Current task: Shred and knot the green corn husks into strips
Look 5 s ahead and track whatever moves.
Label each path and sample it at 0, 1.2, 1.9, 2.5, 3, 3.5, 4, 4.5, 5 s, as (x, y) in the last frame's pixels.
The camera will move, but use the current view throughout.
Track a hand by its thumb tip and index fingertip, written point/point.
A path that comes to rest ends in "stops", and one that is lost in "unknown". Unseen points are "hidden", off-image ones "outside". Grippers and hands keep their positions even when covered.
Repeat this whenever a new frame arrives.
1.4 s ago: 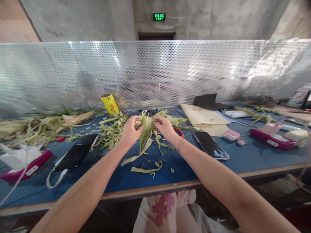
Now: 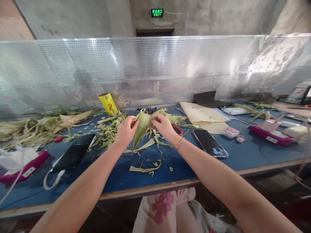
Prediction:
green corn husk: (142, 126) (144, 120) (146, 122) (143, 122) (140, 127) (131, 128) stops
red and yellow handled scissors: (176, 130) (176, 130) (176, 130) (167, 132) (165, 125) (160, 122) (158, 129) stops
left hand: (138, 121)/(137, 119) (148, 127)/(140, 115) (148, 129)/(146, 117) (143, 125)/(138, 115) (134, 123)/(137, 123) (131, 122)/(128, 127) (130, 120)/(126, 126) (131, 122)/(128, 126) (132, 122)/(130, 127)
right hand: (151, 121)/(151, 119) (150, 120)/(153, 119) (153, 121)/(156, 118) (167, 133)/(167, 131) (164, 127)/(166, 126) (161, 125)/(164, 121) (159, 133)/(161, 130) stops

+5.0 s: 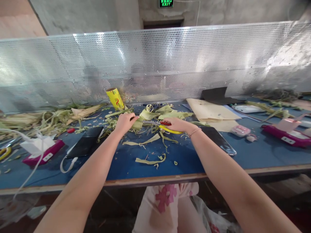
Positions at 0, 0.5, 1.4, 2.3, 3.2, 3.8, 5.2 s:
left hand: (138, 116)/(135, 121) (138, 117)/(135, 121) (134, 114)/(131, 119) (138, 115)/(135, 120) (132, 112)/(129, 117) (135, 113)/(132, 119) (138, 115)/(135, 120)

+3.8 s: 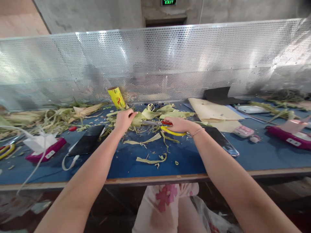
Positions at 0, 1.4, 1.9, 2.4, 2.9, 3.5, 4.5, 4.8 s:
green corn husk: (137, 120) (140, 121) (140, 121) (129, 107) (130, 107) (140, 116) stops
red and yellow handled scissors: (164, 125) (163, 125) (163, 125) (166, 118) (159, 118) (156, 121) stops
left hand: (136, 112)/(133, 117) (139, 113)/(136, 119) (139, 114)/(136, 119) (128, 107)/(127, 109) (133, 107)/(129, 105) (138, 109)/(135, 107) stops
right hand: (163, 130)/(166, 126) (163, 129)/(166, 127) (165, 128)/(165, 128) (166, 121)/(170, 120) (157, 121)/(161, 120) (152, 124)/(159, 122) stops

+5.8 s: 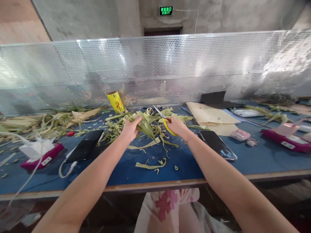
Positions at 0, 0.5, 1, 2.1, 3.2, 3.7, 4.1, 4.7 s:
green corn husk: (144, 125) (141, 123) (139, 122) (140, 123) (152, 129) (152, 128) (150, 126) (143, 120)
red and yellow handled scissors: (166, 120) (162, 119) (153, 126) (154, 125) (181, 130) stops
left hand: (143, 116)/(141, 116) (138, 115)/(135, 115) (136, 115)/(133, 115) (137, 116)/(135, 114) (151, 119)/(151, 122) (155, 124)/(152, 123) (153, 122)/(151, 121) (146, 119)/(144, 120)
right hand: (165, 122)/(168, 124) (160, 123)/(165, 122) (151, 130)/(157, 128) (152, 128)/(158, 128) (155, 122)/(158, 123) (156, 121)/(158, 121) (156, 118)/(158, 119) (161, 114)/(162, 115)

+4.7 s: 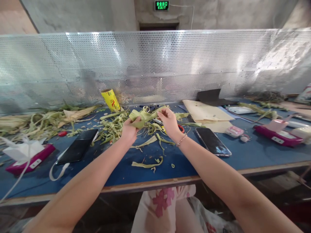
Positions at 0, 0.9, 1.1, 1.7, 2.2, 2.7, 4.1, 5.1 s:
green corn husk: (139, 118) (145, 130) (144, 132) (145, 130) (145, 132) (142, 131) (143, 121) (140, 122)
left hand: (142, 118)/(140, 118) (148, 121)/(145, 125) (147, 120)/(144, 123) (144, 117)/(142, 125) (145, 118)/(145, 126) (137, 113)/(139, 123) (145, 117)/(146, 121) (142, 119)/(143, 121)
right hand: (157, 112)/(159, 113) (150, 121)/(149, 123) (148, 123)/(145, 126) (146, 122)/(149, 117) (148, 123)/(147, 127) (149, 125)/(145, 127) (148, 124)/(148, 123) (149, 127)/(146, 128)

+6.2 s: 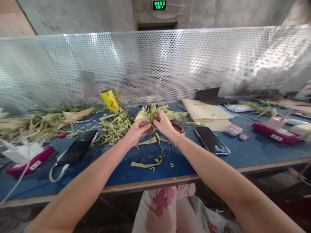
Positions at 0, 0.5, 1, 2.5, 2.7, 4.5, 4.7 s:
green corn husk: (152, 117) (147, 114) (140, 110) (133, 108) (133, 107) (140, 109) (143, 111)
red and yellow handled scissors: (175, 127) (175, 127) (164, 127) hidden (177, 120) (183, 122) (183, 122)
left hand: (152, 125)/(149, 122) (147, 123)/(146, 120) (136, 118)/(139, 118) (133, 117)/(135, 118) (133, 117)/(136, 118) (139, 119)/(140, 120) (141, 120)/(141, 123)
right hand: (154, 120)/(154, 114) (158, 113)/(158, 112) (162, 125)/(161, 124) unknown

